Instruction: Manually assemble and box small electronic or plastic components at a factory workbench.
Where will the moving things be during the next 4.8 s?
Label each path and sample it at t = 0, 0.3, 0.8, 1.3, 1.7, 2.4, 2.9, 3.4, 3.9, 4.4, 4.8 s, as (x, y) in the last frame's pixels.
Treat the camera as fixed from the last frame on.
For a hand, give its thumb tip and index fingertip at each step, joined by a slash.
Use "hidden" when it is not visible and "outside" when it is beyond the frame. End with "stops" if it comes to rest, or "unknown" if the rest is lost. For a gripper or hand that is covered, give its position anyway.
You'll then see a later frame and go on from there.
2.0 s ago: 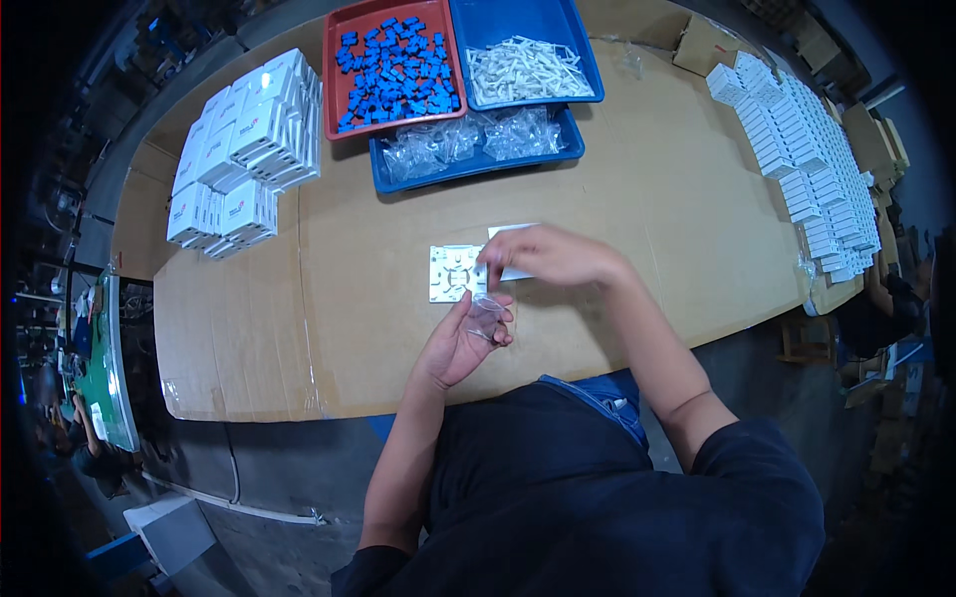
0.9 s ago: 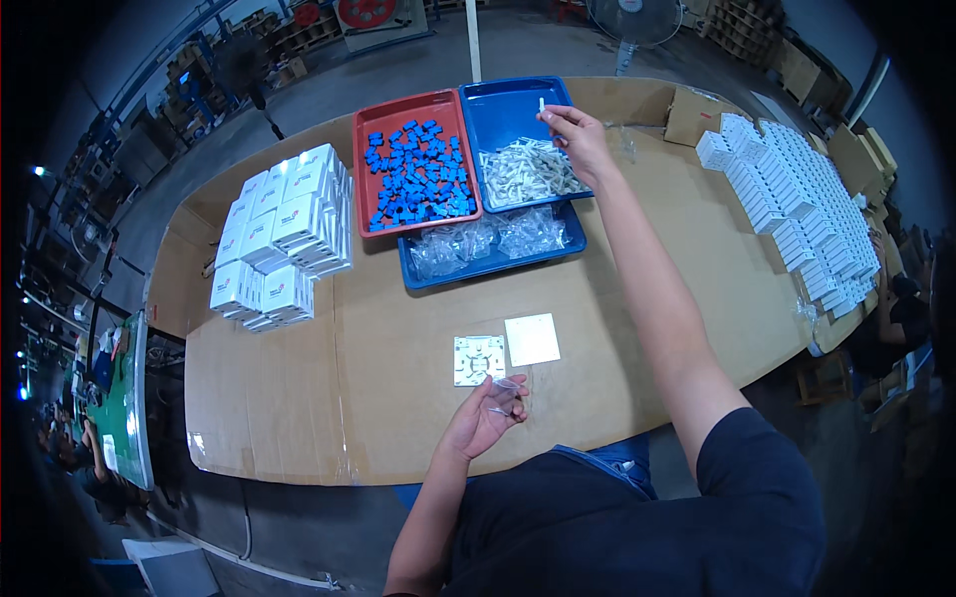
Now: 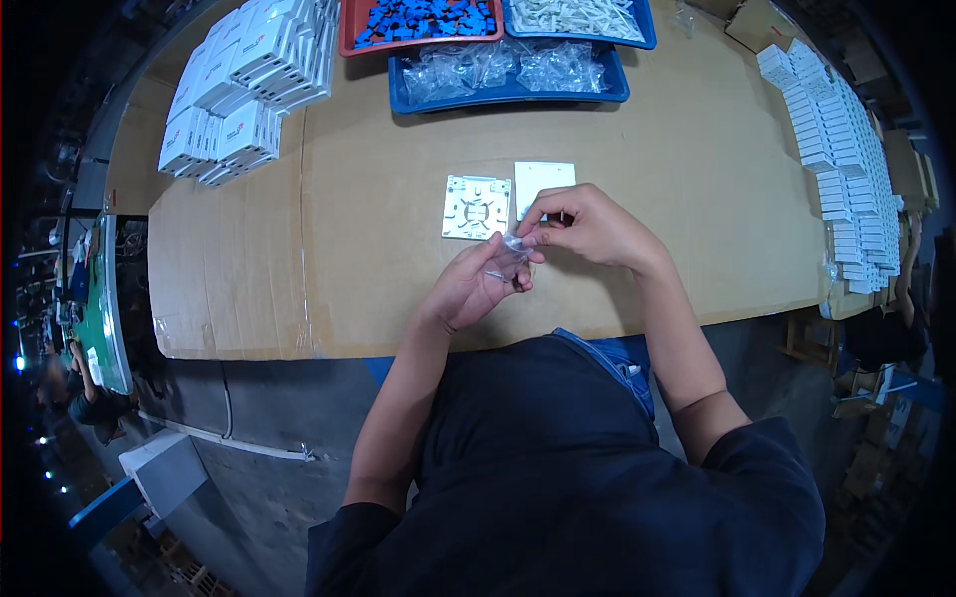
white plastic wall plug: (514, 242) (499, 269) (497, 272) (496, 270) (497, 269) (496, 267) (494, 268) (494, 267) (495, 267) (496, 265) (492, 274)
right hand: (530, 237)/(525, 231) (513, 251)/(511, 248) (514, 237)/(508, 251) (502, 246)/(514, 271) (523, 204)/(499, 227) (541, 134)/(540, 141) outside/(600, 1) outside outside outside outside

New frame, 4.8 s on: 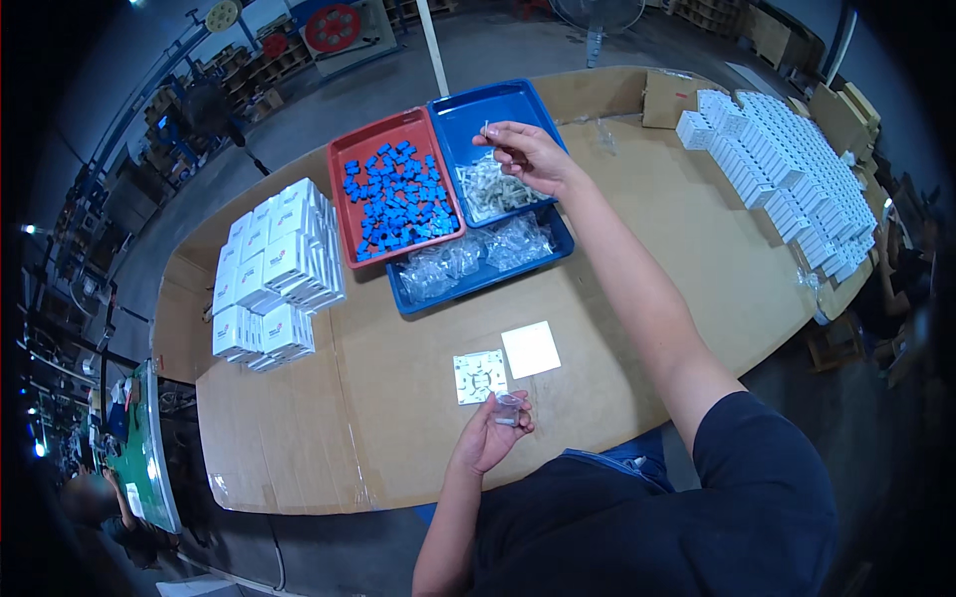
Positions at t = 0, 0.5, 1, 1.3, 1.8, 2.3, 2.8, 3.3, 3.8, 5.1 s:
white plastic wall plug: (485, 128) (521, 341) (513, 396) hidden hidden hidden hidden hidden hidden hidden
right hand: (491, 132)/(483, 136) (522, 338)/(517, 332) (524, 389)/(519, 385) (526, 402)/(523, 404) (508, 395)/(514, 395) (503, 390)/(506, 401) (500, 392)/(514, 400) (518, 281)/(516, 278) (506, 194)/(509, 183) (528, 374)/(523, 371)

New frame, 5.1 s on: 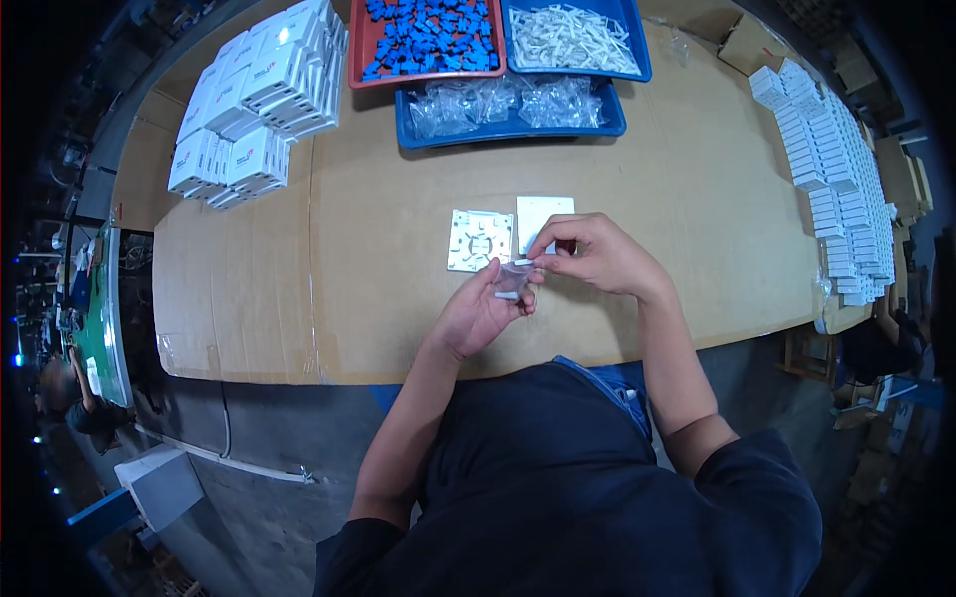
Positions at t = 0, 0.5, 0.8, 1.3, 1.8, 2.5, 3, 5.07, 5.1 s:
small clear plastic bag: (511, 281) (513, 285) (512, 287) (508, 293) (509, 298) (517, 303) (503, 311) (524, 269) (524, 266)
white plastic wall plug: hidden hidden hidden hidden hidden (540, 37) outside hidden hidden
left hand: (491, 256)/(531, 265) (499, 260)/(531, 263) (499, 262)/(531, 268) (498, 263)/(530, 269) (505, 276)/(531, 273) (509, 282)/(538, 279) (491, 294)/(518, 286) (508, 253)/(536, 254) (509, 255)/(537, 257)
right hand: (543, 258)/(537, 253) (532, 268)/(522, 268) (527, 277)/(521, 277) (503, 278)/(508, 279) (503, 286)/(504, 289) (527, 41)/(525, 33) outside (537, 261)/(534, 254) (536, 259)/(533, 253)

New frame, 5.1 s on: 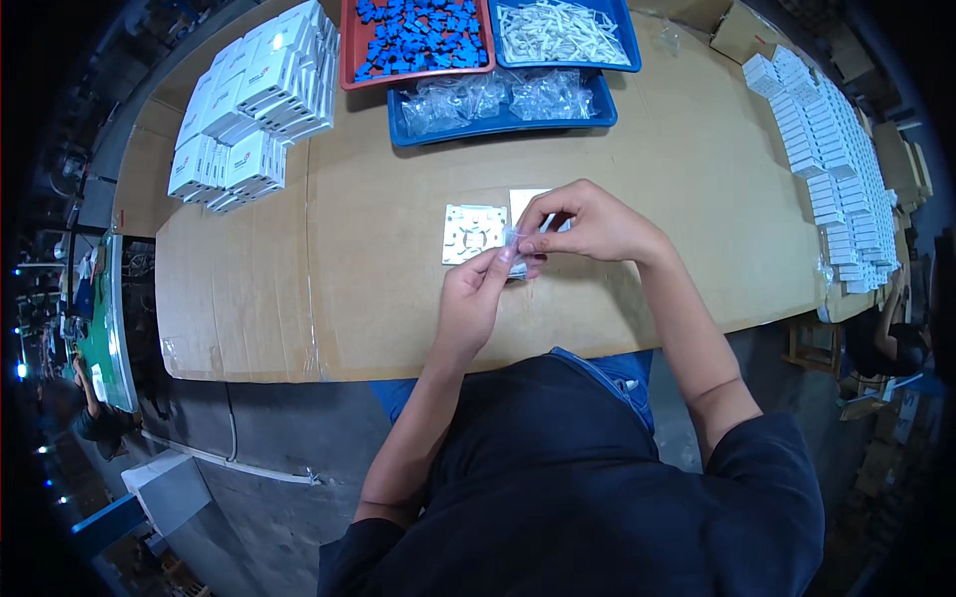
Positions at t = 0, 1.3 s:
small clear plastic bag: (515, 255) (484, 245)
left hand: (500, 244)/(529, 246) (461, 240)/(463, 228)
right hand: (527, 248)/(525, 242) (504, 239)/(502, 230)

